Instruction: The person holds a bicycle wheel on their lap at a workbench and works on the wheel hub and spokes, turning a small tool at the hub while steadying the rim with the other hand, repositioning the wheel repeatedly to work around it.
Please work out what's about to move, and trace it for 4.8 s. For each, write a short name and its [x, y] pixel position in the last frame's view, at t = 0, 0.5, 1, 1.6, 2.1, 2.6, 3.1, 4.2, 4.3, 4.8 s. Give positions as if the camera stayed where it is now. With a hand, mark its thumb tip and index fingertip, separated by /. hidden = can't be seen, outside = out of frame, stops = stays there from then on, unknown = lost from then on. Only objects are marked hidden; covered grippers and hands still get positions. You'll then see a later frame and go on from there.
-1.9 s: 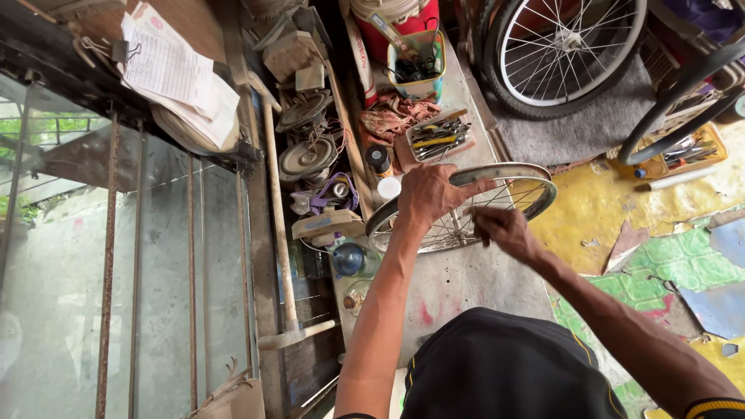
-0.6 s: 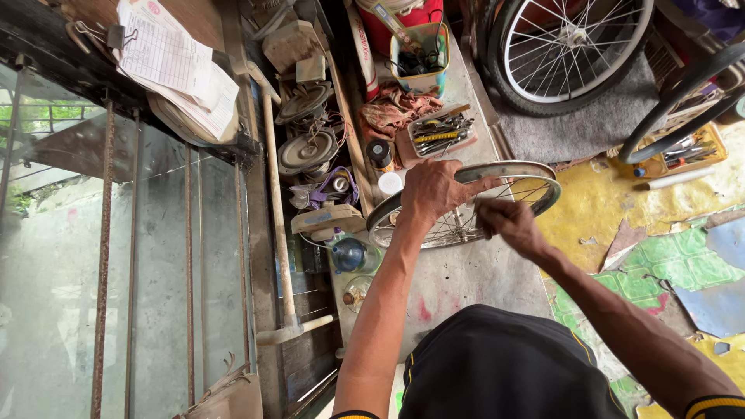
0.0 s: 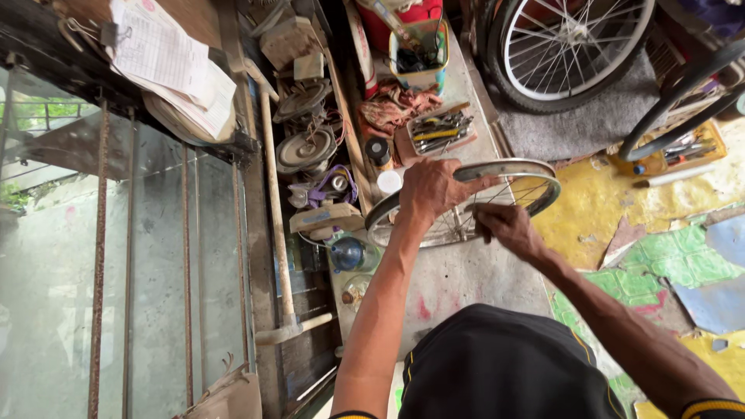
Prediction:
left hand: [497, 187]/[454, 182] [491, 189]/[445, 192] [490, 187]/[445, 186] [493, 184]/[451, 181] [489, 183]/[447, 186] [490, 185]/[445, 188] stops

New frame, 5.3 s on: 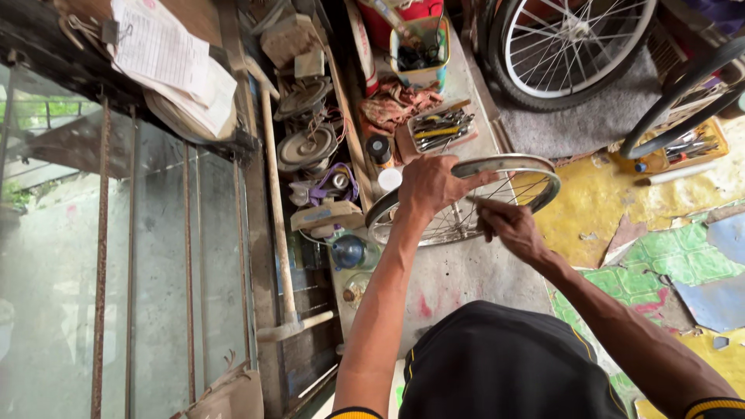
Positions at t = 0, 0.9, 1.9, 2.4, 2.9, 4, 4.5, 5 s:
left hand: [494, 182]/[454, 182] [486, 185]/[439, 187] [486, 187]/[443, 183] [500, 191]/[461, 183] [494, 180]/[454, 175] [491, 178]/[466, 151] [493, 178]/[457, 166] [495, 175]/[470, 136]
right hand: [484, 211]/[472, 204] [498, 201]/[484, 195] [480, 194]/[471, 202] [477, 206]/[467, 211] [472, 208]/[462, 210] [470, 197]/[463, 206] stops

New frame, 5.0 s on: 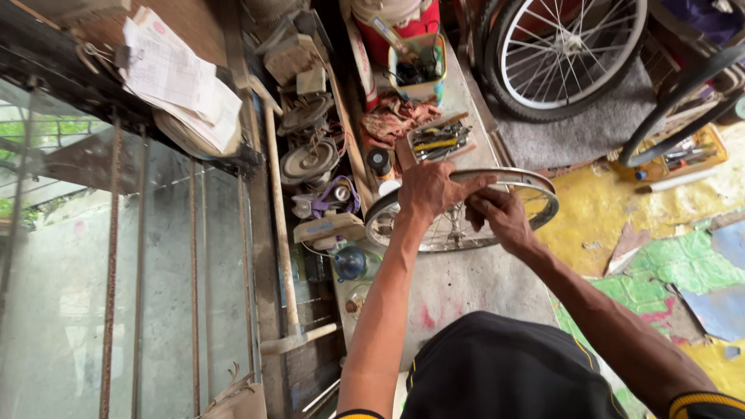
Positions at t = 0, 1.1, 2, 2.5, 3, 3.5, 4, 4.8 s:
left hand: [493, 185]/[469, 147] [494, 182]/[471, 147] [493, 184]/[466, 158] [494, 183]/[458, 170] [495, 188]/[462, 165] [490, 185]/[469, 149] [491, 185]/[468, 152] [491, 184]/[460, 167]

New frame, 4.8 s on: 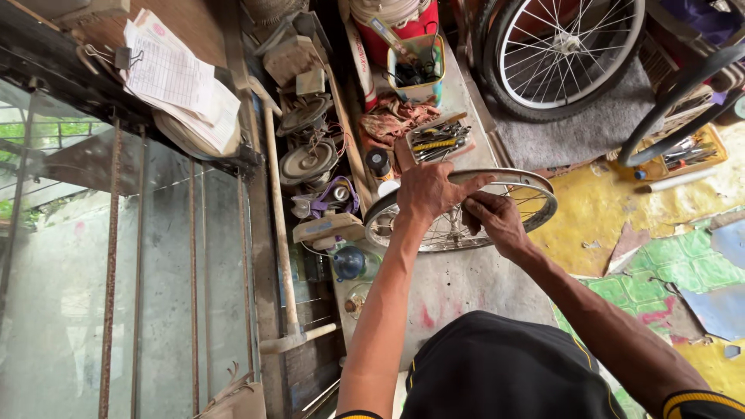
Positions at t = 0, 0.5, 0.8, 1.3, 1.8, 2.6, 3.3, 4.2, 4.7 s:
left hand: [490, 184]/[459, 167] [492, 182]/[463, 160] [492, 184]/[467, 150] [489, 185]/[466, 154] [487, 182]/[469, 145] [490, 181]/[464, 153] [489, 181]/[470, 141] stops

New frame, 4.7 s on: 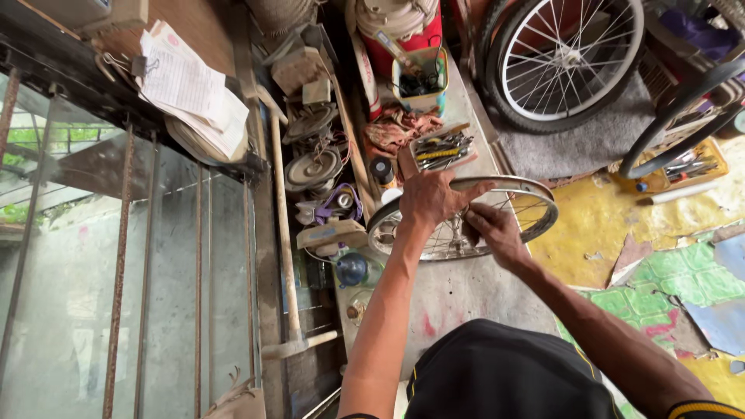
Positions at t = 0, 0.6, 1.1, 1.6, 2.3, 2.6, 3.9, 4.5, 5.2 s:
small hand tool: hidden [459, 223] hidden hidden hidden hidden [466, 217] [495, 199] hidden
left hand: [491, 191]/[471, 153] [491, 190]/[474, 152] [491, 191]/[472, 152] [489, 193]/[472, 156] [488, 189]/[473, 154] [492, 190]/[468, 161] [487, 190]/[470, 156] [482, 187]/[459, 170] [471, 189]/[442, 191]
right hand: [469, 218]/[462, 223] [466, 221]/[457, 222] [464, 221]/[458, 220] [466, 216]/[458, 218] [467, 213]/[458, 217] [469, 218]/[463, 225] [474, 227]/[467, 226] [504, 201]/[494, 196] [489, 201]/[479, 200]

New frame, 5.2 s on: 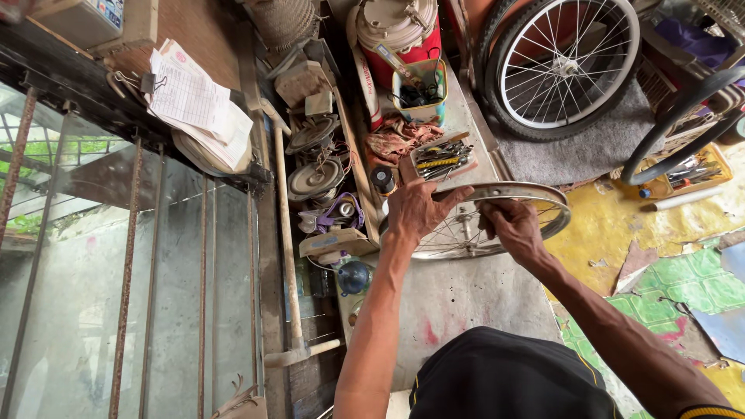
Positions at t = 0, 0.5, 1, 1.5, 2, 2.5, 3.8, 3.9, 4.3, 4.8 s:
left hand: [471, 196]/[442, 198] [477, 183]/[453, 192] [494, 182]/[462, 195] [482, 173]/[472, 164] [487, 175]/[472, 165] [492, 179]/[475, 169] stops
right hand: [490, 208]/[479, 207] [469, 210]/[466, 220] [475, 220]/[468, 227] [471, 225]/[464, 216] [474, 224]/[464, 225] [474, 217]/[468, 227] [470, 216]/[461, 222] [471, 217]/[461, 221] [470, 212]/[461, 219] [472, 218]/[466, 227]

